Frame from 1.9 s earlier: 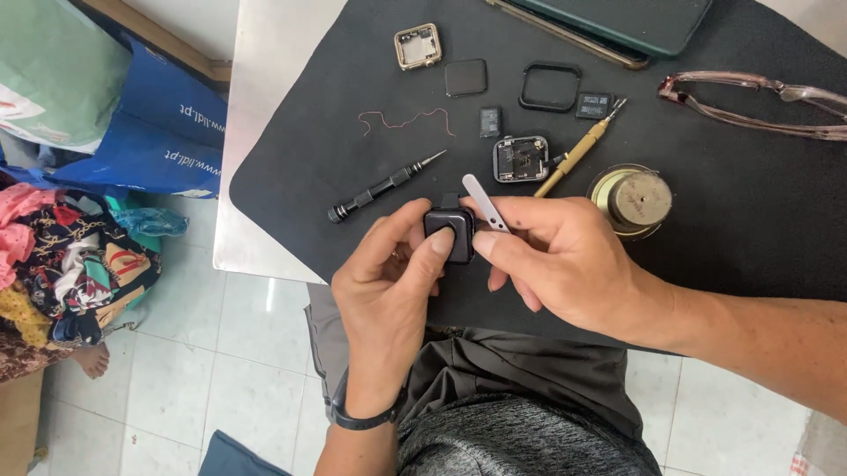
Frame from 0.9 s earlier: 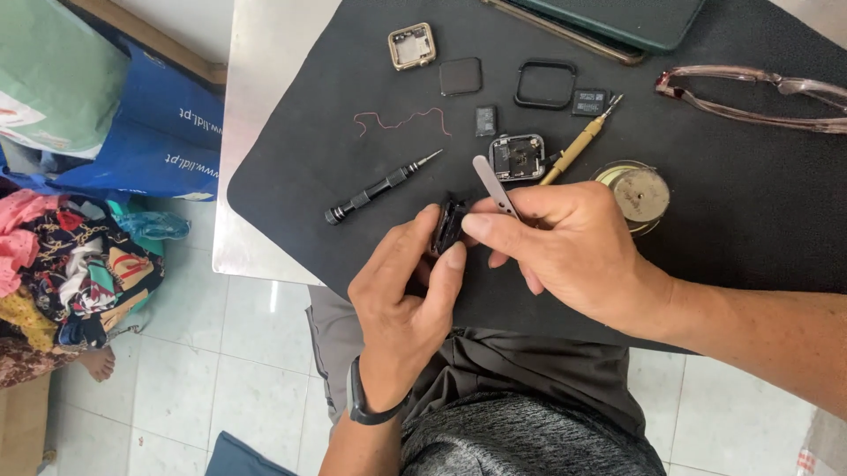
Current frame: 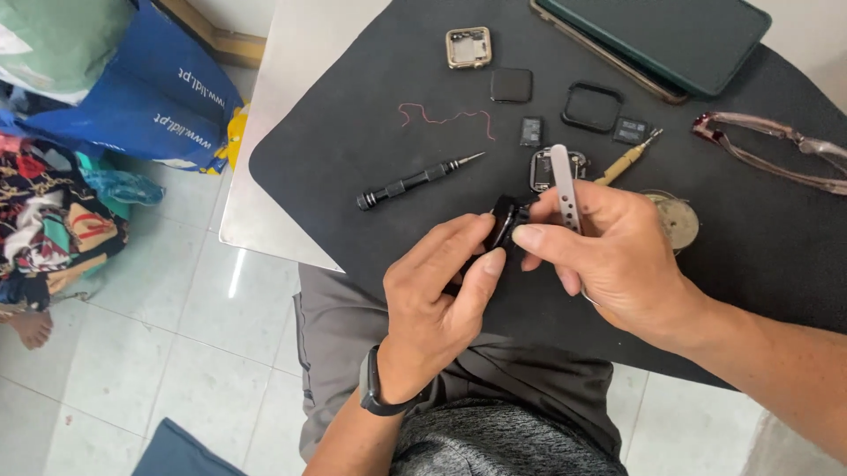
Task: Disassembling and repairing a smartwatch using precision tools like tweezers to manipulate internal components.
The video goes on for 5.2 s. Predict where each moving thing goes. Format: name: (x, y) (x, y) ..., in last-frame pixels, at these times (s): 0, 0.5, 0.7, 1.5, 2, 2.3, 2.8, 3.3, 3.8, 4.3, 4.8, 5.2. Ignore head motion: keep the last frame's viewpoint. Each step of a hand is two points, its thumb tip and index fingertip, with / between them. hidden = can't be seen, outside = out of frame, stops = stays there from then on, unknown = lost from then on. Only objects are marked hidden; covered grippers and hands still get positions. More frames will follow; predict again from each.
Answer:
silver tweezers: (570, 219) (576, 214) (578, 209) (550, 296) (561, 233) (606, 213) (581, 221) (572, 225) (562, 229) (568, 225) stops
smartwatch display panel with flex cable: (508, 222) (511, 225) (518, 226) (516, 363) (508, 286) (534, 242) (510, 248) (508, 253) (507, 249) (515, 238) (516, 222) (513, 224)
glossy black watch glass cover: (496, 222) (486, 219) (437, 207) (445, 214) stops
black watch bezel frame: (592, 107) (592, 107) (592, 107) (589, 111) (484, 100) (461, 210) (505, 247) (514, 251) (506, 247) (497, 236) (402, 230) (343, 197)
left hand: (493, 252)/(489, 222) (470, 240)/(477, 214) (445, 226)/(434, 208) (566, 129)/(581, 116) (485, 138)/(477, 169) (450, 235)/(461, 219) (532, 282)/(488, 222) (546, 288)/(494, 226) (547, 269)/(491, 216) (485, 234)/(487, 209) (393, 210)/(396, 180) (308, 216)/(333, 183)
right hand: (520, 231)/(532, 230) (530, 225)/(537, 218) (545, 217)/(537, 205) (530, 349)/(503, 330) (527, 284)/(515, 261) (567, 233)/(554, 214) (534, 241)/(520, 219) (537, 235)/(508, 219) (536, 242)/(499, 217) (544, 224)/(500, 210) (544, 209)/(505, 203) (542, 208)/(505, 204)

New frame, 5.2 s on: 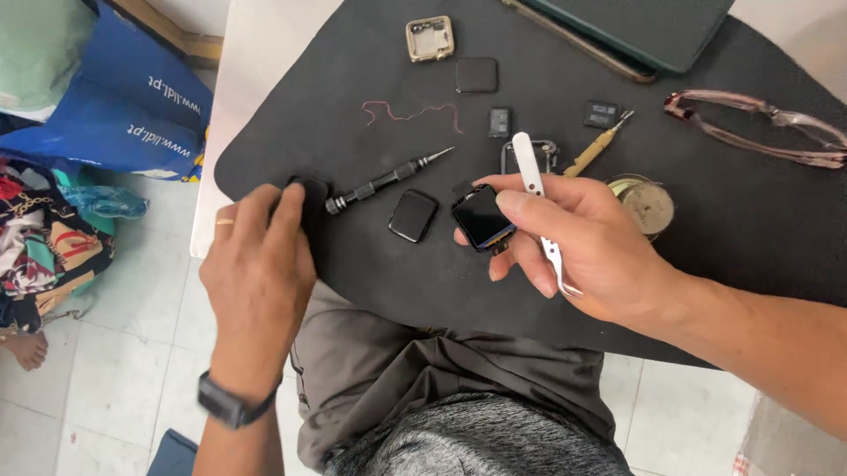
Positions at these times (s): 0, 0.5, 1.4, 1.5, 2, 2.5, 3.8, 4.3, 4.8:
silver tweezers: (541, 214) (547, 214) (535, 217) (536, 217) (530, 225) (528, 228) (529, 233) (556, 244) (553, 277)
smartwatch display panel with flex cable: (483, 218) (493, 221) (481, 230) (484, 230) (478, 231) (472, 236) (463, 225) (480, 227) (479, 243)
black watch bezel frame: (310, 201) (307, 214) (483, 230) (484, 230) (478, 231) (472, 236) (463, 225) (480, 227) (479, 243)
left hand: (274, 224)/(297, 187) (303, 250)/(313, 179) (480, 260)/(476, 192) (486, 260)/(466, 188) (488, 261)/(470, 197) (445, 241)/(457, 234) (445, 252)/(433, 204) (488, 272)/(435, 192) (490, 266)/(455, 201)
right hand: (510, 200)/(474, 198) (517, 198)/(481, 197) (505, 208)/(461, 197) (505, 201)/(461, 210) (492, 233)/(459, 221) (491, 233)/(458, 206) (495, 243)/(468, 194) (496, 247)/(493, 211) (476, 272)/(496, 238)

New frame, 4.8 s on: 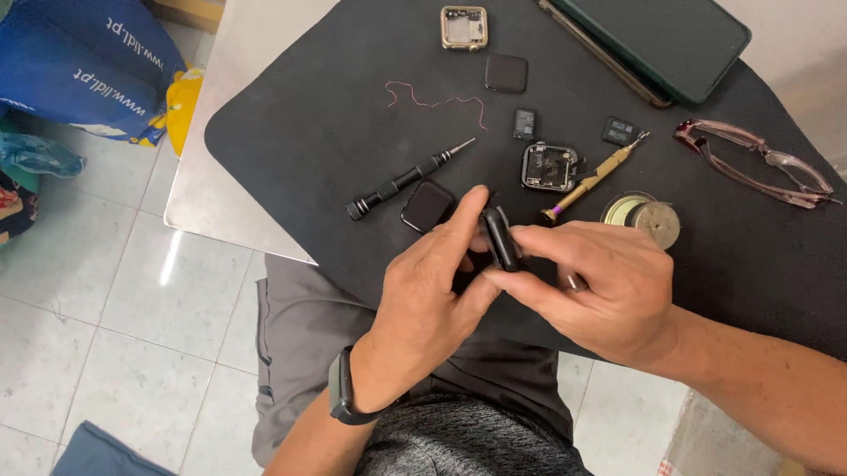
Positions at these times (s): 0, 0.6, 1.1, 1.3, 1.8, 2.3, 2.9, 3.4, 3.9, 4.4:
silver tweezers: (573, 279) (579, 226) (571, 223) (561, 231) (565, 231) (562, 228) (553, 259) (572, 209) (576, 213) (584, 210)
smartwatch display panel with flex cable: (499, 239) (495, 214) (493, 219) (484, 226) (490, 225) (488, 231) (467, 287) (485, 265) (490, 245) (492, 229)
black watch bezel frame: (499, 239) (495, 214) (493, 219) (484, 226) (490, 225) (488, 231) (467, 287) (485, 265) (490, 245) (492, 229)
left hand: (504, 264)/(480, 194) (491, 249)/(475, 183) (470, 229)/(459, 169) (468, 227)/(465, 185) (460, 214)/(456, 188) (462, 215)/(458, 188) (467, 253)/(444, 242) (487, 229)/(492, 190) (483, 220)/(484, 202) (500, 257)/(492, 212)
right hand: (492, 268)/(520, 235) (523, 229)/(500, 218) (528, 229)/(492, 214) (521, 240)/(492, 225) (513, 233)/(522, 282) (518, 236)/(489, 251) (500, 288)/(473, 231) (510, 224)/(490, 232) (528, 218)/(525, 242) (536, 212)/(517, 232)

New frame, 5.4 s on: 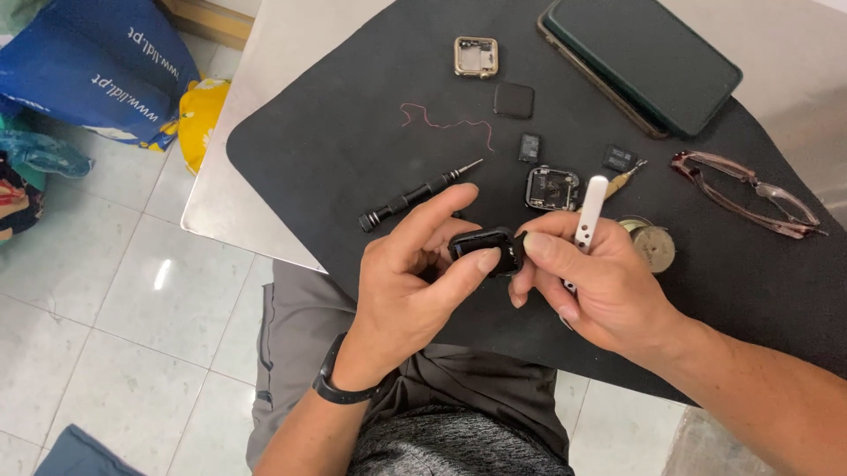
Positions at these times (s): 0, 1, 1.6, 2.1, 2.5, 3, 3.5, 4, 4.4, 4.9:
silver tweezers: (582, 238) (584, 241) (581, 248) (580, 243) (584, 242) (582, 245) (594, 243) (590, 239) (605, 229) (605, 226)
smartwatch display panel with flex cable: (484, 251) (491, 247) (491, 260) (487, 250) (491, 253) (488, 253) (499, 247) (496, 239) (514, 221) (511, 220)
black watch bezel frame: (484, 251) (491, 247) (491, 260) (487, 250) (491, 253) (488, 253) (499, 247) (496, 239) (514, 221) (511, 220)
left hand: (488, 255)/(472, 191) (491, 277)/(474, 211) (487, 288)/(491, 226) (485, 282)/(484, 219) (499, 292)/(489, 218) (472, 264)/(484, 221) (434, 356)/(421, 370) (466, 408)/(421, 414) (474, 417)/(414, 423) (437, 257)/(420, 231)
right hand: (534, 242)/(511, 245) (535, 234)/(512, 225) (538, 242)/(501, 249) (532, 244)/(506, 247) (524, 246)/(542, 274) (523, 248)/(518, 263) (533, 246)/(536, 270) (531, 237)/(525, 252) (543, 222)/(555, 258) (545, 221)/(537, 239)

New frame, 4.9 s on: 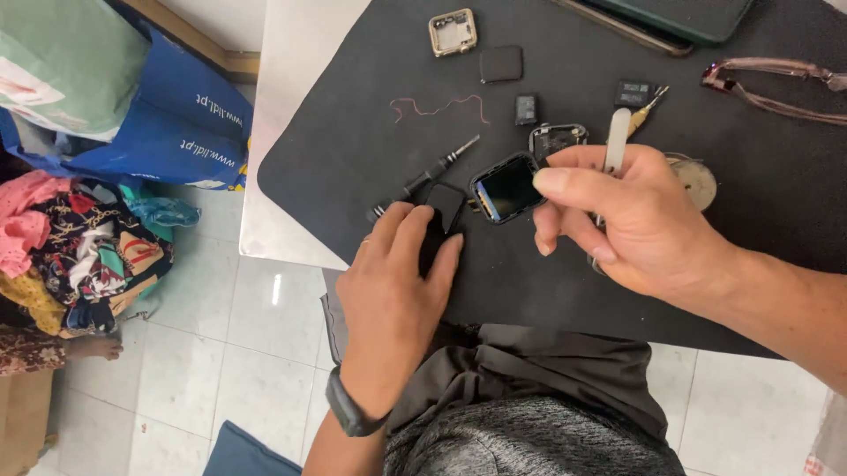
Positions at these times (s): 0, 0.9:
silver tweezers: (611, 172) (594, 186)
smartwatch display panel with flex cable: (508, 188) (500, 205)
glossy black watch glass cover: (442, 208) (477, 205)
black watch bezel frame: (508, 188) (500, 205)
left hand: (451, 237)/(428, 216) (477, 235)/(451, 196)
right hand: (545, 181)/(540, 201) (526, 197)/(529, 204)

